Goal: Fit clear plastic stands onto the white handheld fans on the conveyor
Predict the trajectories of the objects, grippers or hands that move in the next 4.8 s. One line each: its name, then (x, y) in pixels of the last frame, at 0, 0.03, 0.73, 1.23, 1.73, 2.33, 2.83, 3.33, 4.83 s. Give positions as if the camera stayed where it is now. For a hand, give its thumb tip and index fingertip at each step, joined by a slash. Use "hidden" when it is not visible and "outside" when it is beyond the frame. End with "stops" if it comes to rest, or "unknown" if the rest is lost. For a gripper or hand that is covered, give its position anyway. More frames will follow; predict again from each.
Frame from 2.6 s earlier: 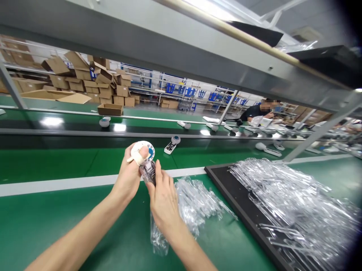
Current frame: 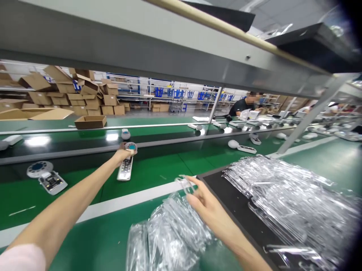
white handheld fan: (129, 160) (129, 160) (122, 170) (111, 187) (106, 165) (83, 172) stops
clear plastic stand: (186, 185) (178, 182) (131, 182) (135, 193) (109, 171) (88, 177) stops
clear plastic bag: (139, 247) (139, 247) (139, 247) (139, 247) (139, 247) outside (68, 270) outside hidden
clear plastic bag of stands: (175, 233) (175, 233) (175, 233) (175, 233) (175, 233) (173, 246) (163, 267) (163, 267) (119, 257)
right hand: (189, 192)/(187, 178) (180, 190)/(179, 175) (138, 194)/(141, 168) (158, 162)/(145, 180) (173, 204)/(166, 193) (168, 192)/(168, 193) (130, 193)/(127, 199) (136, 220)/(139, 193) (117, 226)/(118, 238)

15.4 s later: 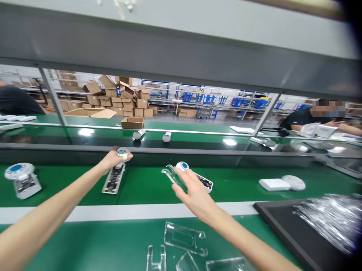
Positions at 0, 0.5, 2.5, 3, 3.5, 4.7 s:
white handheld fan: (117, 172) (101, 189) (115, 181) (115, 181) hidden hidden
white handheld fan: (197, 178) (197, 178) (172, 177) (248, 212) (275, 217) hidden
clear plastic stand: (172, 175) (135, 187) (99, 175) hidden hidden hidden
clear plastic stand: hidden hidden (277, 246) (334, 245) (306, 247) hidden
clear plastic stand: (186, 238) (186, 238) (186, 238) (186, 238) (186, 238) outside
left hand: (132, 159)/(126, 153) (134, 160)/(129, 160) (172, 163)/(162, 155) (218, 169)/(203, 165) (227, 175)/(208, 166) (188, 175)/(178, 156)
right hand: (176, 185)/(173, 169) (138, 198)/(140, 176) (263, 248)/(237, 235) (237, 215)/(233, 193) (225, 222)/(224, 193) outside/(217, 268)

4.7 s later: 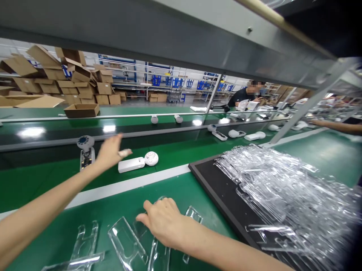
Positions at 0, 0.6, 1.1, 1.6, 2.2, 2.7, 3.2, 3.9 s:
white handheld fan: (138, 162) (140, 163) (124, 174) hidden (111, 169) (2, 119) stops
white handheld fan: (218, 133) (218, 133) (218, 133) (218, 133) (218, 133) (218, 133) (227, 105) (235, 91)
clear plastic stand: (154, 215) (146, 202) (136, 184) (139, 229) (110, 177) hidden hidden hidden
clear plastic stand: (191, 230) (191, 230) (191, 230) (191, 230) (183, 251) (220, 177) (236, 149) (209, 133)
left hand: (131, 151)/(123, 136) (135, 135)/(142, 135) (126, 141)/(136, 140) (149, 174)/(150, 168) (127, 151)/(119, 155) (184, 128)/(178, 130) (197, 127)/(191, 126) (205, 121)/(196, 125)

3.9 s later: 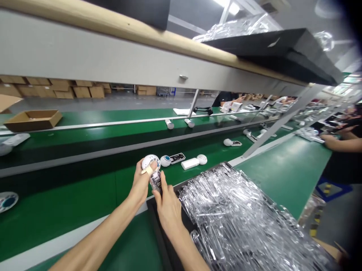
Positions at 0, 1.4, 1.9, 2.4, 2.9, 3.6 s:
white handheld fan: (153, 173) outside stops
white handheld fan: (173, 159) (153, 162) (121, 182) (98, 198) (62, 189) (31, 194)
white handheld fan: (194, 162) (194, 162) (194, 162) (194, 162) (194, 162) (133, 182)
clear plastic stand: (156, 181) outside stops
clear plastic stand: hidden outside (124, 191) (105, 211) (71, 198) (32, 202)
left hand: (155, 162)/(151, 161) (152, 164)/(145, 159) (127, 164)/(121, 166) (112, 187)/(117, 186) (77, 177)/(77, 179) (159, 186)/(158, 170)
right hand: (157, 189)/(161, 173) (146, 269)/(142, 238) (129, 199)/(132, 178) (117, 210)/(118, 188) (85, 209)/(85, 206) outside/(106, 267)

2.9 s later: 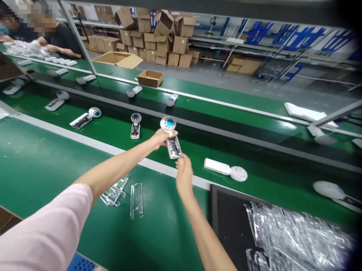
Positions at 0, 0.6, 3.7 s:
white handheld fan: (171, 137) (153, 129) hidden
white handheld fan: (225, 169) (206, 166) hidden
clear plastic stand: (174, 147) (153, 135) hidden
clear plastic stand: (136, 200) (170, 210) hidden
left hand: (179, 134)/(175, 135) (233, 185)/(237, 168) outside
right hand: (180, 160)/(176, 157) (174, 218)/(176, 203) outside

